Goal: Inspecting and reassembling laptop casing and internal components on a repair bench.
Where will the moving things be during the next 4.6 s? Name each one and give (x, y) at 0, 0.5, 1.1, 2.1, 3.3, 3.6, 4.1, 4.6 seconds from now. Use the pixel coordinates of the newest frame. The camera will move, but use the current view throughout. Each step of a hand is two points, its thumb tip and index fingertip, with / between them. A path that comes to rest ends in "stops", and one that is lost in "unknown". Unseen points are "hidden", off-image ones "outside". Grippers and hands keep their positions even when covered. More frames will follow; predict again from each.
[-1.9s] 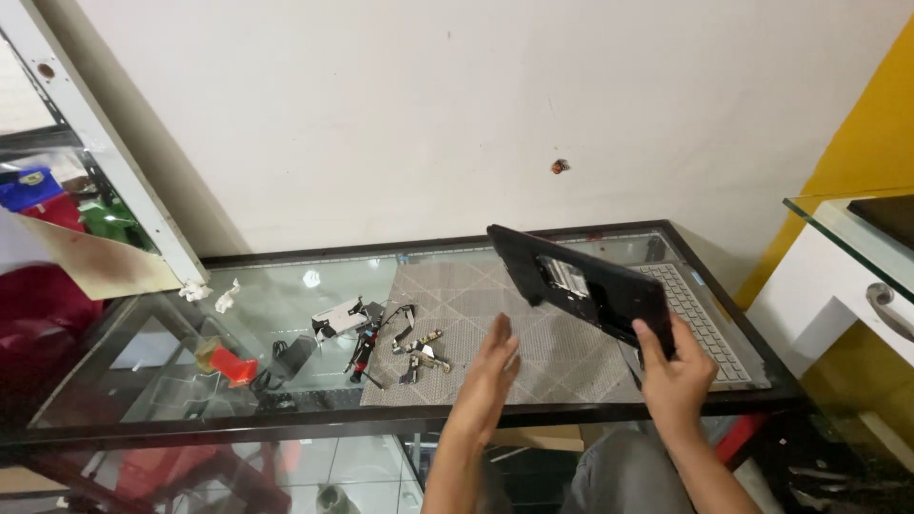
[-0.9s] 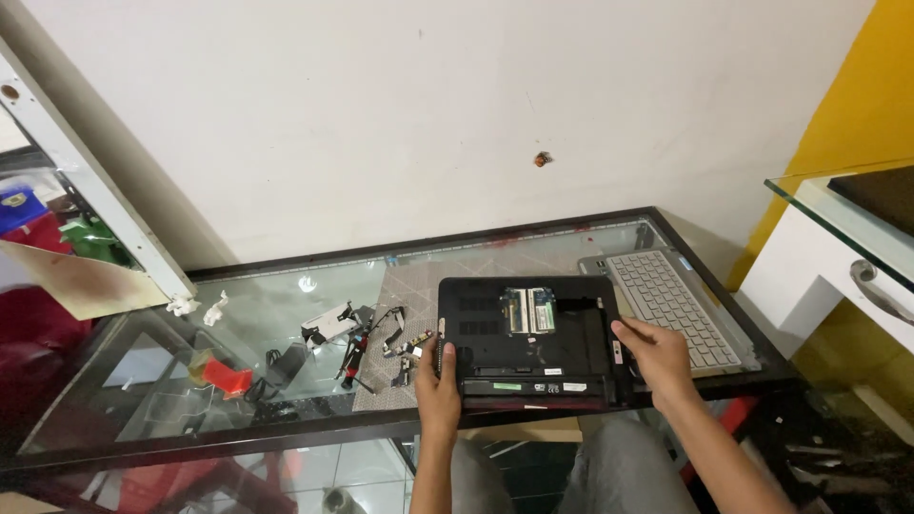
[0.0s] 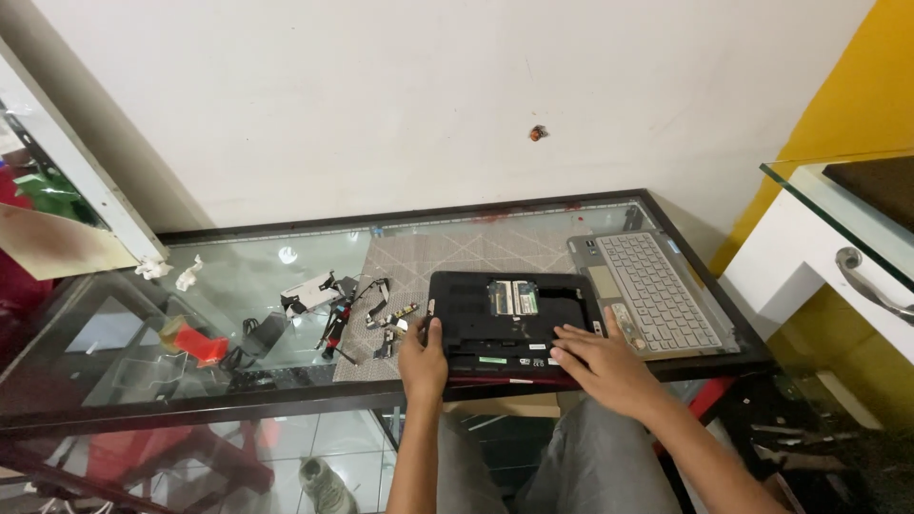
hard drive in silver caddy: (310, 294) (310, 294) (310, 294) (401, 256) (567, 302) (564, 304) stops
left hand: (434, 320)/(427, 321) (439, 321)/(428, 324) (364, 278)/(359, 270) (416, 283)/(398, 237) (568, 281)/(536, 284) (565, 337)/(551, 310) (546, 318)/(546, 314) (550, 316)/(539, 307)
right hand: (555, 353)/(550, 349) (565, 379)/(582, 322) (561, 370)/(573, 318) (558, 371)/(569, 324) (560, 369)/(577, 318) (577, 350)/(580, 318) (574, 332)/(574, 316) (560, 342)/(568, 314)

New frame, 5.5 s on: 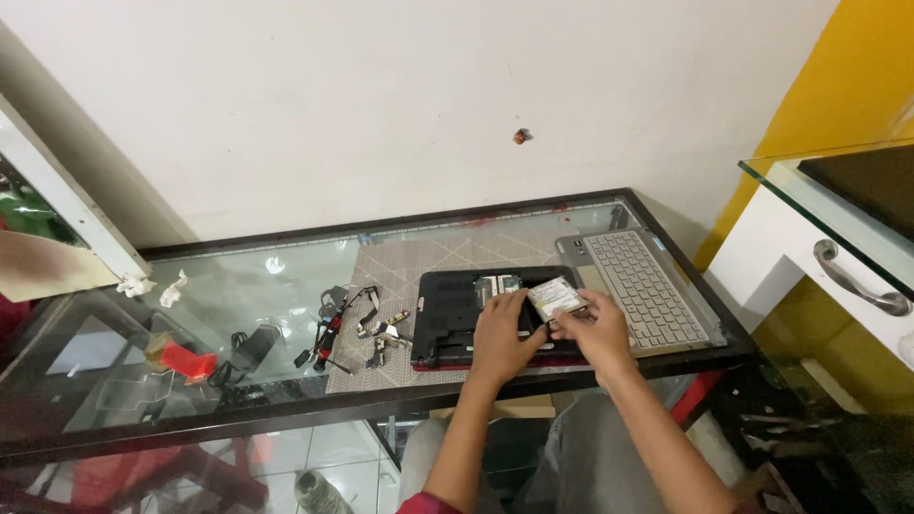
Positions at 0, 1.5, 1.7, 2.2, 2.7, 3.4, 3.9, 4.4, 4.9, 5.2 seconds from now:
hard drive in silver caddy: (556, 298) (550, 300) (550, 286) (545, 294) (541, 293) (546, 278) (565, 268) (542, 280) (537, 290) (536, 292)
left hand: (544, 327)/(527, 293) (566, 288)/(563, 268) (557, 260)/(558, 252) (534, 264)/(517, 235) (510, 290)/(502, 277) (507, 285)/(507, 276) (532, 278)/(548, 260) (521, 270)/(538, 271) (495, 294)/(501, 269) (499, 294)/(505, 278)
right hand: (556, 314)/(581, 293) (565, 327)/(573, 285) (550, 323)/(571, 274) (543, 334)/(544, 259) (542, 324)/(542, 272) (545, 307)/(546, 252) (578, 280)/(553, 233) (536, 326)/(537, 240) (544, 326)/(535, 258) (546, 322)/(538, 262)

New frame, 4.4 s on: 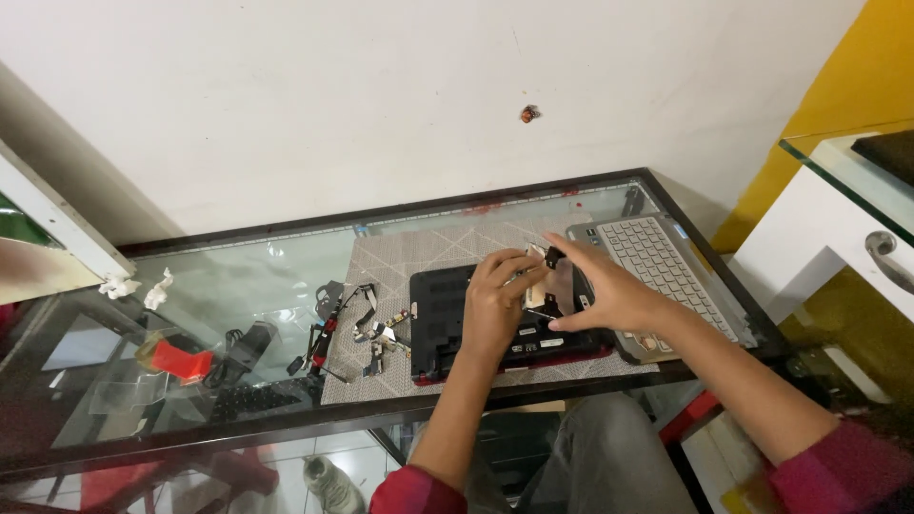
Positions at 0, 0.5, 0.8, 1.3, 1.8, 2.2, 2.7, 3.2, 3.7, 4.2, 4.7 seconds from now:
left hand: (530, 273)/(550, 274) (501, 296)/(507, 268) (505, 296)/(512, 278) (528, 305)/(527, 286) (528, 302)/(523, 279) (513, 295)/(514, 276) (515, 301)/(516, 277) (513, 300)/(517, 275) (570, 326)/(533, 270) (563, 331)/(545, 285) (568, 334)/(548, 289)
right hand: (547, 338)/(547, 238) (556, 336)/(545, 256) (559, 331)/(548, 261) (560, 336)/(543, 263) (555, 341)/(543, 260) (562, 333)/(547, 265) (558, 329)/(547, 265) (559, 330)/(545, 269) (572, 303)/(569, 273) (575, 313)/(564, 283) (572, 275)/(568, 252)

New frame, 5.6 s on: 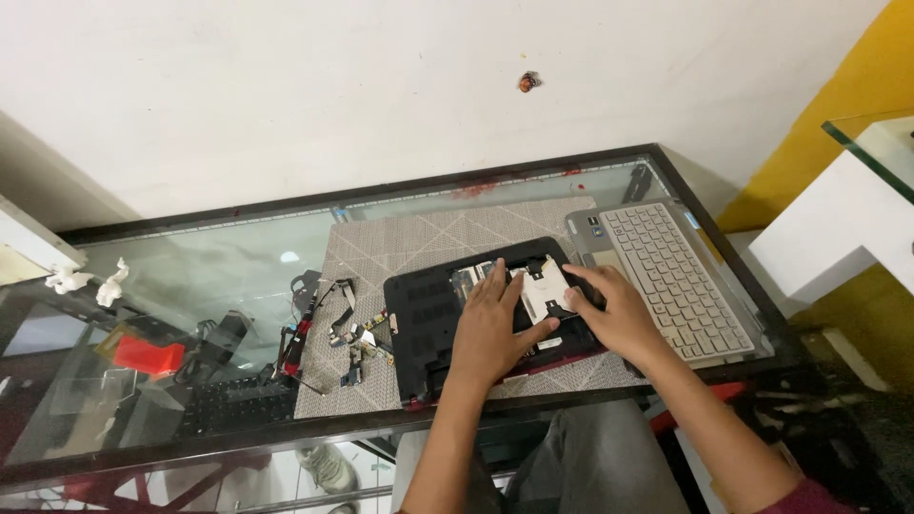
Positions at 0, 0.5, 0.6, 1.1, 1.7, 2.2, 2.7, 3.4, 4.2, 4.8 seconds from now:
red and black screwdriver: (296, 351) (296, 351) (296, 351) (296, 351) (296, 351) (296, 351) (296, 351) (296, 351) (310, 326) (325, 301)
thin black cable with connectors: (341, 293) (341, 293) (341, 293) (341, 293) (341, 293) (341, 293) (341, 293) (341, 293) (341, 293) (334, 330)
left hand: (561, 326)/(520, 276) (564, 334)/(519, 277) (558, 336)/(521, 277) (538, 341)/(526, 298) (530, 335)/(523, 299) (538, 333)/(520, 285) (522, 330)/(524, 284) (528, 316)/(517, 283) (324, 330)/(311, 312) (312, 289)/(296, 272)
right hand: (569, 291)/(565, 268) (569, 315)/(564, 272) (570, 314)/(565, 276) (570, 326)/(570, 298) (567, 329)/(570, 301) (564, 310)/(560, 269) (548, 320)/(560, 271) (551, 313)/(553, 303) (578, 320)/(570, 305) (587, 327)/(573, 316)

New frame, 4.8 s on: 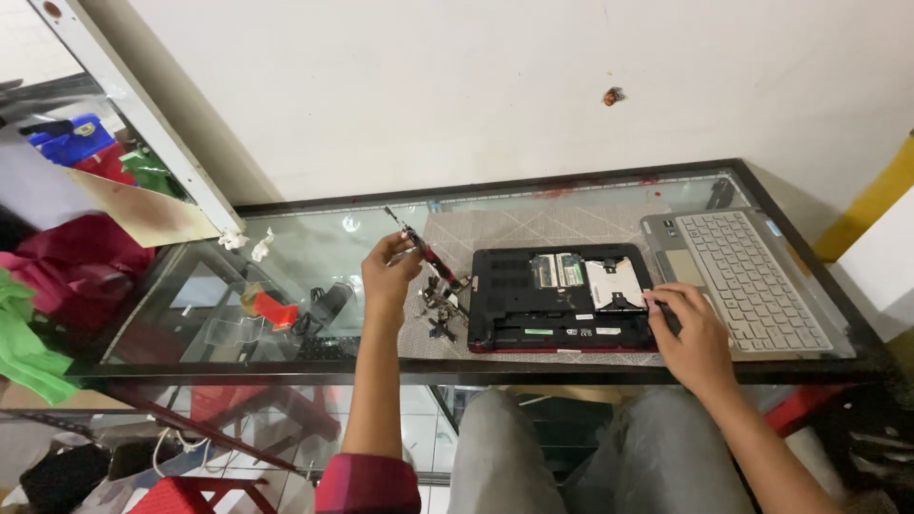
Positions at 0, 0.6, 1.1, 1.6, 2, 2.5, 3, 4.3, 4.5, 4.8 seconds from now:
red and black screwdriver: (433, 258) (428, 273) (435, 273) (467, 276) (528, 247) (588, 245) (595, 236) (607, 237) stops
thin black cable with connectors: (436, 286) (415, 277) (413, 274) (447, 269) (426, 260) (427, 278) (427, 278) (440, 299) (455, 278) (562, 292)
left hand: (424, 248)/(412, 236) (391, 257)/(386, 261) (411, 264)/(408, 266) (463, 271)/(455, 265) (424, 272)/(425, 259) (527, 295)/(528, 275) (548, 351)/(541, 304) (434, 304)/(439, 293) (450, 289)/(457, 271) (543, 302)/(555, 283)
right hand: (657, 306)/(645, 296) (656, 308)/(643, 300) (672, 291)/(667, 275) (459, 286)/(457, 271) (521, 258)/(520, 255) (591, 257)/(588, 244) (603, 231)/(591, 234) (572, 309)/(554, 294) (562, 310)/(548, 293) (561, 314)/(568, 275)

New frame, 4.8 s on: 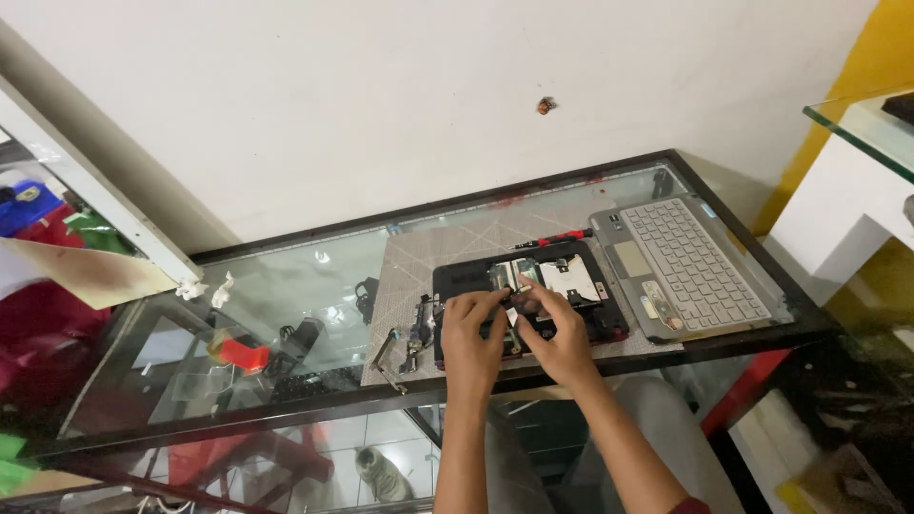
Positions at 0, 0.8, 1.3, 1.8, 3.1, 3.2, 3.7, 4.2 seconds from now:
thin black cable with connectors: (514, 297) (500, 301) (514, 302) (511, 298) (502, 305) (497, 305) (520, 300) (496, 320)
left hand: (498, 308)/(507, 289) (440, 324)/(437, 313) (501, 318)/(492, 284) (487, 313)/(491, 305) (434, 313)/(433, 305) (424, 301)/(429, 295) (463, 280)/(491, 267) (449, 309)/(470, 280)
right hand: (519, 318)/(521, 279) (550, 295)/(542, 280) (540, 303)/(532, 284) (541, 308)/(538, 289) (566, 307)/(564, 288) (555, 312)/(555, 307) (559, 304)/(553, 295) (547, 273)/(541, 273)

